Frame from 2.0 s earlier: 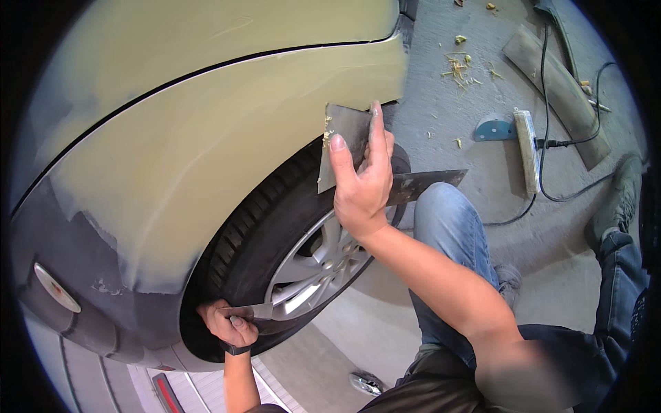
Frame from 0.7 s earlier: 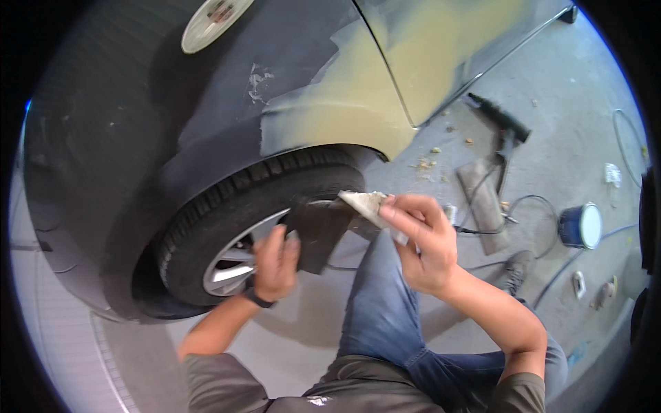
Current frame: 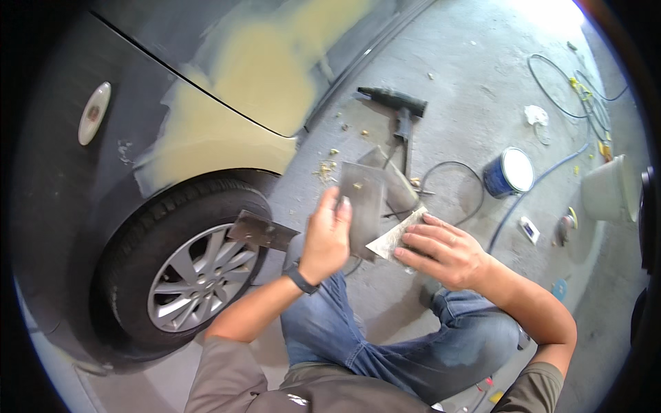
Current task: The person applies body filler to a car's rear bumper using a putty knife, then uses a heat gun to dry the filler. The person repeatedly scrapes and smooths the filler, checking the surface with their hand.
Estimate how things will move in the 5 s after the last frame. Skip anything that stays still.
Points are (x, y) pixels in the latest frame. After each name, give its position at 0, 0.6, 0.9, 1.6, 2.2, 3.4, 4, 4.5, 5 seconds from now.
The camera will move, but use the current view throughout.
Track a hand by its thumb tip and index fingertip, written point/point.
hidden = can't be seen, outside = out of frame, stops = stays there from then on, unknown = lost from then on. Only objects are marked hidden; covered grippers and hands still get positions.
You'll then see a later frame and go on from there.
rectangular steel filler plate: (362, 206) (429, 225) (427, 225) (429, 215) (420, 222) (420, 218) (444, 230) (436, 215) (449, 220)
wide-blade putty knife: (398, 237) (442, 234) (439, 236) (455, 228) (478, 245) (454, 228) (463, 207) (463, 231) (468, 244)
left hand: (345, 202)/(348, 191) (412, 210)/(408, 202) (408, 211)/(404, 200) (419, 212)/(420, 202) (418, 214)/(419, 198) (419, 214)/(410, 196) (453, 251)/(453, 242) (437, 210)/(437, 215) (456, 211)/(443, 185)
right hand: (435, 236)/(414, 224) (447, 198)/(436, 204) (446, 216)/(444, 226) (444, 226)/(469, 234) (478, 227)/(471, 232) (471, 240)/(468, 227) (473, 214)/(487, 190) (471, 238)/(481, 212) (468, 240)/(477, 224)

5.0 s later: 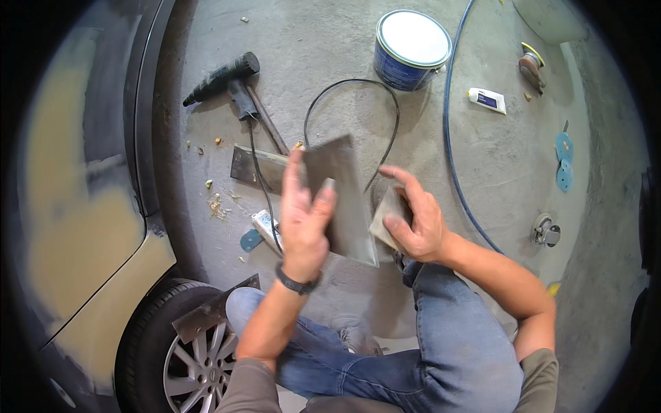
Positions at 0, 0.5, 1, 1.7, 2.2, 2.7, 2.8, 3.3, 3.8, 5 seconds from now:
rectangular steel filler plate: (342, 198) (365, 206) (358, 174) (352, 106) (433, 21) (437, 33) (436, 35) (422, 29) (422, 26) (325, 23)
wide-blade putty knife: (390, 217) (432, 165) (416, 208) (440, 194) (434, 208) (416, 186) (426, 178) hidden hidden (405, 40)
round white can lid: (414, 37) (414, 37) (414, 37) (414, 37) (433, 46) (412, 53) (410, 56) (413, 52) (417, 48) (353, 50)
blue body filler can: (407, 57) (407, 57) (407, 57) (407, 57) (408, 63) (395, 63) (394, 64) (397, 59) (399, 60) (413, 61)
left hand: (340, 186)/(306, 152) (347, 203)/(334, 169) (336, 175)/(314, 129) (339, 105)/(333, 74) (447, 74)/(425, 26) (445, 95)/(446, 52) (445, 94)/(444, 53) (436, 89)/(440, 48) (437, 84)/(442, 41) (383, 70)/(334, 24)
right hand: (386, 212)/(390, 174) (421, 151)/(451, 167) (408, 199)/(437, 196) (442, 172)/(436, 160) (427, 169)/(424, 178) (396, 162)/(392, 163) (404, 156)/(402, 159) (499, 185)/(480, 211) (554, 234)/(539, 235) (418, 39)/(423, 40)

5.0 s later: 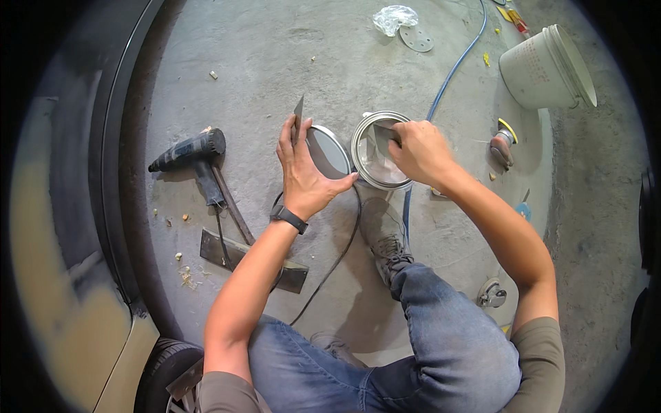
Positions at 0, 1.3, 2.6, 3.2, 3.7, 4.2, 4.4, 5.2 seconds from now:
rectangular steel filler plate: (299, 117) hidden (280, 126) (334, 108) (386, 117) (367, 90) (386, 157) (367, 224)
wide-blade putty knife: (380, 141) (381, 146) (393, 147) (441, 146) (498, 144) (479, 146) (456, 150) (402, 225)
round white can lid: (324, 153) hidden (310, 160) (361, 151) (401, 151) (411, 154) stops
right hand: (393, 144)/(398, 141) (378, 143)/(382, 135) (407, 140)/(409, 136) (459, 157)/(459, 144) (513, 166)/(519, 156) (498, 172)/(503, 176) (472, 169)/(475, 164) (411, 237)/(402, 224)

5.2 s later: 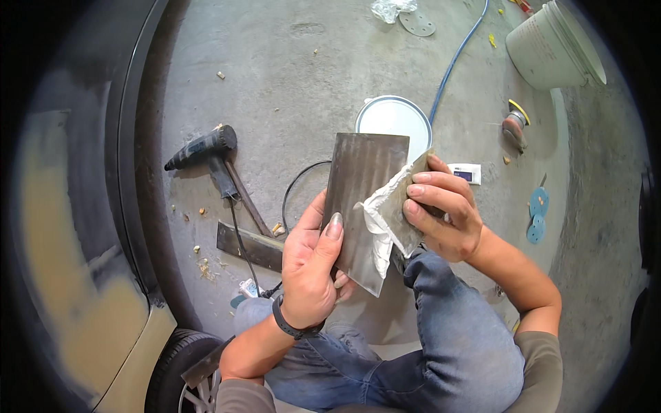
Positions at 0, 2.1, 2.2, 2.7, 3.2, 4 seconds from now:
rectangular steel filler plate: (364, 206) (335, 143) (327, 142) (361, 175) (384, 190) (391, 218)
wide-blade putty knife: (401, 206) (393, 214) (413, 170) (417, 220) (420, 233) (446, 239)
left hand: (336, 220)/(340, 185) (329, 189)/(326, 174) (325, 186)/(323, 172) (337, 193)/(356, 172) (351, 210)/(369, 184) (342, 214)/(361, 191)
right hand: (412, 219)/(399, 205) (409, 216)/(392, 190) (421, 205)/(407, 178) (437, 210)/(424, 190) (440, 208)/(420, 195) (453, 208)/(431, 195)

